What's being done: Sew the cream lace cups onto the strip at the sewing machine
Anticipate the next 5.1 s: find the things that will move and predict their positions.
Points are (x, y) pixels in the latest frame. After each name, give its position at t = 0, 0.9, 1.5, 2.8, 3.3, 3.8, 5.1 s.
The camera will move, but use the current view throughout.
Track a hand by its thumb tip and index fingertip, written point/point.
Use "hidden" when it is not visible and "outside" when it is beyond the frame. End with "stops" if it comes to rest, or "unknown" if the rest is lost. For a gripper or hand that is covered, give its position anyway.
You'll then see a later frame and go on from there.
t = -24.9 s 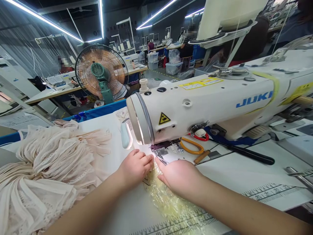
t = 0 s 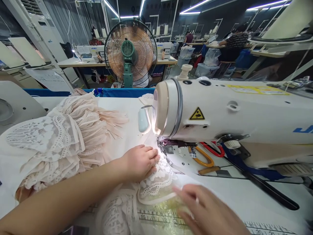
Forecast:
cream lace cup piece with strip: (147, 186) (147, 183) (147, 180) (139, 181) (148, 172) (145, 179) (141, 181)
left hand: (155, 169)/(160, 159) (154, 163)/(159, 153) (154, 160)/(158, 150) (156, 166)/(150, 155) (156, 166)/(144, 151) (150, 167)/(144, 153) (155, 173)/(160, 172)
right hand: (187, 203)/(173, 183) (176, 188)/(165, 185) (177, 185)/(165, 182) unknown

